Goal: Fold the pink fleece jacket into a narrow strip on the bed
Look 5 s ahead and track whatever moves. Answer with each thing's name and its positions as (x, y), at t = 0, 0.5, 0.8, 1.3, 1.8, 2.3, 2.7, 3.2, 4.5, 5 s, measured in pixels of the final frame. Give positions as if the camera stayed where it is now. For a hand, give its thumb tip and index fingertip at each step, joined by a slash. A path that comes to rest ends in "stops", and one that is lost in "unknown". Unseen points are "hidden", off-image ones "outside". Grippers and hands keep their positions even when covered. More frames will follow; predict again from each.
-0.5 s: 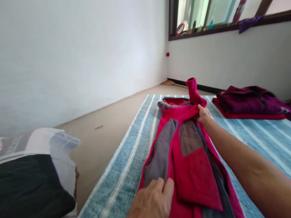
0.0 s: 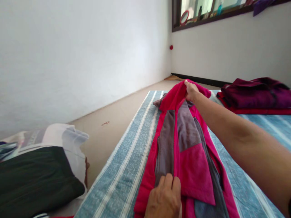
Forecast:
pink and gray fleece jacket: (183, 139) (183, 141) (183, 144) (184, 147) (187, 150) (185, 151) (185, 151) (185, 155) (183, 152) (183, 151)
left hand: (170, 190)/(178, 184) (174, 192)/(177, 187) (166, 196)/(177, 193) outside/(180, 215) outside/(182, 212) outside/(181, 216) outside/(180, 215) outside (147, 217)/(152, 198) (146, 216)/(152, 200)
right hand: (185, 80)/(184, 83) (188, 86)/(186, 88) (186, 103)/(187, 105) outside outside outside outside outside (181, 203)/(174, 202) (182, 208)/(178, 208)

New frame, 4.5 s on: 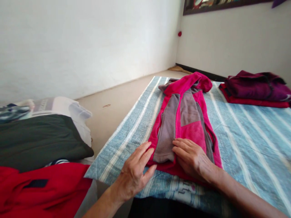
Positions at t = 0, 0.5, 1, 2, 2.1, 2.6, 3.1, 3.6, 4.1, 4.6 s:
left hand: (151, 162)/(155, 150) (150, 161)/(155, 151) (150, 161)/(156, 151) (145, 161)/(152, 155) (144, 160)/(152, 156) (145, 162)/(152, 157) (166, 139)/(165, 128) (166, 142)/(165, 130) (164, 143)/(164, 129) (164, 141)/(163, 128)
right hand: (178, 154)/(172, 154) (179, 157)/(175, 158) (177, 157)/(174, 158) (176, 162)/(174, 163) (176, 162)/(173, 162) (177, 160)/(174, 161) (175, 160)/(172, 164) (175, 109)/(175, 106) (168, 99)/(169, 100) unknown

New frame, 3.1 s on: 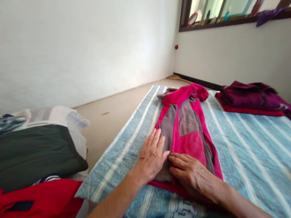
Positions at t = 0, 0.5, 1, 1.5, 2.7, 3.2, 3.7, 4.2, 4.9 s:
pink and gray fleece jacket: (182, 132) (180, 131) (178, 130) (178, 128) (180, 128) stops
left hand: (165, 151)/(164, 139) (165, 154)/(165, 140) (163, 155)/(163, 140) (163, 153)/(162, 138) (162, 149)/(160, 138) (161, 149)/(162, 137) (157, 140)/(159, 133) (162, 125)/(161, 121) (171, 124)/(167, 121)
right hand: (175, 175)/(172, 179) (174, 119)/(174, 116) (166, 108)/(167, 110) unknown

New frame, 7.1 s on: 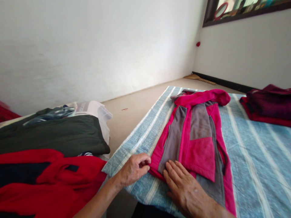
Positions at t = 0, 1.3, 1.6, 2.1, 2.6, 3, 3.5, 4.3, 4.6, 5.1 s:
left hand: (147, 168)/(149, 167) (149, 164)/(149, 167) (149, 163)/(149, 168) (149, 163)/(147, 168) (149, 163)/(148, 169) (149, 163)/(148, 169) (149, 163)/(149, 169) (151, 165)/(149, 169) (169, 173)/(170, 174) (177, 178)/(176, 180)
right hand: (167, 189)/(162, 173) (171, 197)/(166, 180) (171, 198)/(167, 182) (171, 201)/(167, 184) (171, 213)/(166, 201) (192, 214)/(181, 205) (205, 189)/(197, 186) (201, 183)/(196, 186) (201, 184)/(196, 185) (201, 187)/(193, 183)

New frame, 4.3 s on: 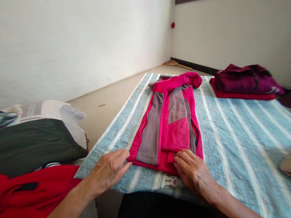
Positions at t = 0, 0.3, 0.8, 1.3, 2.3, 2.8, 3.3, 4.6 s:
pink and gray fleece jacket: (170, 117) (170, 118) (170, 117) (169, 117) (168, 117) (167, 116) (167, 109) (165, 106)
left hand: (129, 160)/(127, 164) (146, 163)/(147, 163) (156, 164)/(156, 166) (156, 163)/(156, 165) (156, 161)/(156, 166) (158, 161)/(152, 166) (154, 126)/(153, 130) (142, 88)/(142, 88)
right hand: (177, 163)/(174, 166) (177, 163)/(173, 165) (177, 165)/(171, 164) (177, 164)/(173, 169) (176, 160)/(172, 166) (151, 131)/(152, 130) (148, 134)/(145, 121) (155, 86)/(158, 84)

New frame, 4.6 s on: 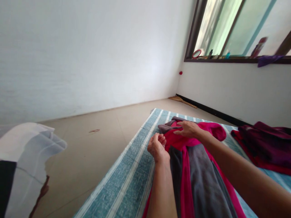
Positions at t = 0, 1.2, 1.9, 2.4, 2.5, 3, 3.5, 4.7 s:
pink and gray fleece jacket: (191, 173) (196, 177) (193, 172) (192, 171) (192, 172) (191, 171) (191, 173) (191, 175)
left hand: (158, 134)/(158, 134) (164, 137)/(166, 137) (168, 143)/(169, 141) (171, 140)/(165, 139) (171, 143)/(166, 139) (171, 136)/(167, 141) (167, 143)/(164, 144) (165, 141)/(165, 144)
right hand: (175, 132)/(177, 129) (196, 147)/(203, 147) (170, 119)/(173, 119) (169, 111)/(169, 113) (169, 112)/(170, 114) (171, 111)/(171, 112) (168, 115)/(169, 116) (177, 157)/(179, 161)

